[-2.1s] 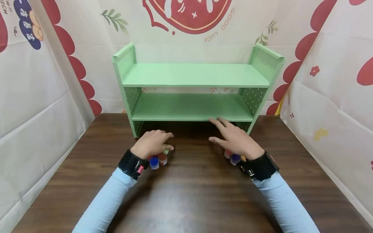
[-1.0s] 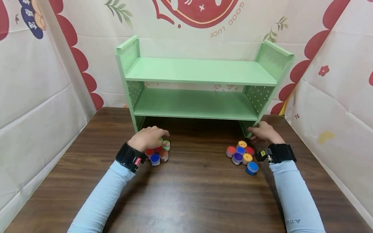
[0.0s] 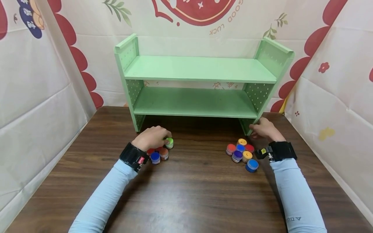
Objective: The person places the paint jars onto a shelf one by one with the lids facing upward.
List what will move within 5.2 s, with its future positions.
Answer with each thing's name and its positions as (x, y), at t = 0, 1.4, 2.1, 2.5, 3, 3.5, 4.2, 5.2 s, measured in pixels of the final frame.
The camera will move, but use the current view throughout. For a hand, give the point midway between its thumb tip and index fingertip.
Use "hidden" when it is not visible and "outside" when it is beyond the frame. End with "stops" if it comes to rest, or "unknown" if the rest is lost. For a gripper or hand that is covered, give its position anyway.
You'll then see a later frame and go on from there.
lime green lid paint jar: (169, 143) (171, 131) (149, 81) (137, 67) stops
left hand: (176, 141) (178, 129) (155, 79) (142, 62) (144, 62) (145, 62) (156, 98) (167, 137)

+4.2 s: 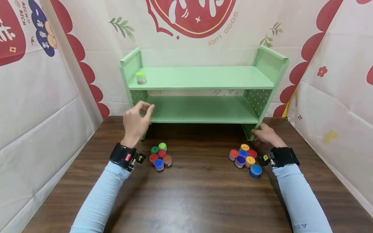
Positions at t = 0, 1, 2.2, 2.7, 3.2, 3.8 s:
left hand: (158, 106) (169, 143) (172, 140) stops

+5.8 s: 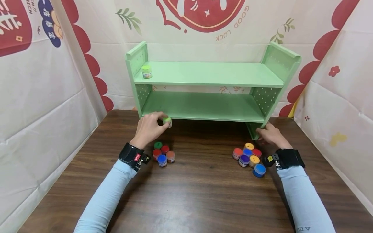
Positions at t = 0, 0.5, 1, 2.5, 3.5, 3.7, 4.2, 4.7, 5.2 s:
lime green lid paint jar: (167, 122) (166, 117) (167, 114) (160, 70) stops
left hand: (175, 121) (173, 117) (174, 112) (166, 66) (166, 66) (162, 73) (164, 104) (168, 126) (165, 143)

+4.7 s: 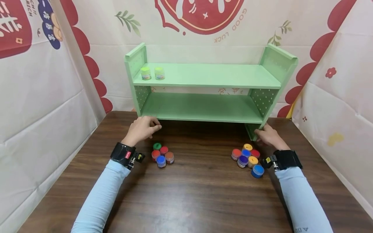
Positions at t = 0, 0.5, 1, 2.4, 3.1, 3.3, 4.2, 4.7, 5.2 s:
dark green lid paint jar: (157, 147) (157, 146) (161, 142) (167, 140) (167, 139) (167, 138) (166, 129) (167, 126) (168, 119)
left hand: (167, 127) (164, 144) (166, 139) (175, 138) (174, 136) (173, 135) (173, 126) (174, 124) (176, 118)

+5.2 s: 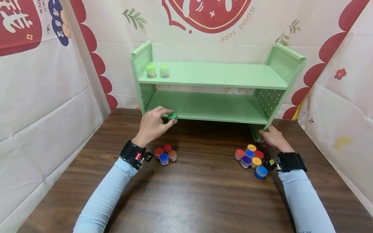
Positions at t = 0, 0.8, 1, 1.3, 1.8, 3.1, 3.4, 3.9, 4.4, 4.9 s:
dark green lid paint jar: (172, 118) (172, 90) (172, 81) (176, 72) stops
left hand: (180, 117) (179, 88) (178, 80) (183, 71) (185, 68) (176, 107) (178, 116) (181, 133) (177, 146) (176, 148)

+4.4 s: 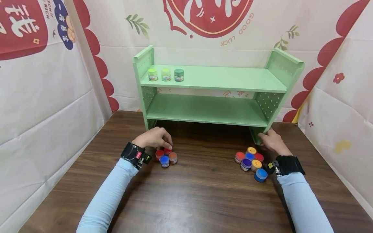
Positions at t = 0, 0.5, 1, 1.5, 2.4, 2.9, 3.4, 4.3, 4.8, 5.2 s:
red lid paint jar: (168, 151) (168, 150) (169, 149) (170, 147) (172, 144) (173, 143) (172, 142) (173, 139) (175, 131) (176, 122)
left hand: (178, 148) (177, 150) (177, 148) (177, 145) (180, 143) (180, 141) (179, 139) (180, 137) (183, 130) (182, 121)

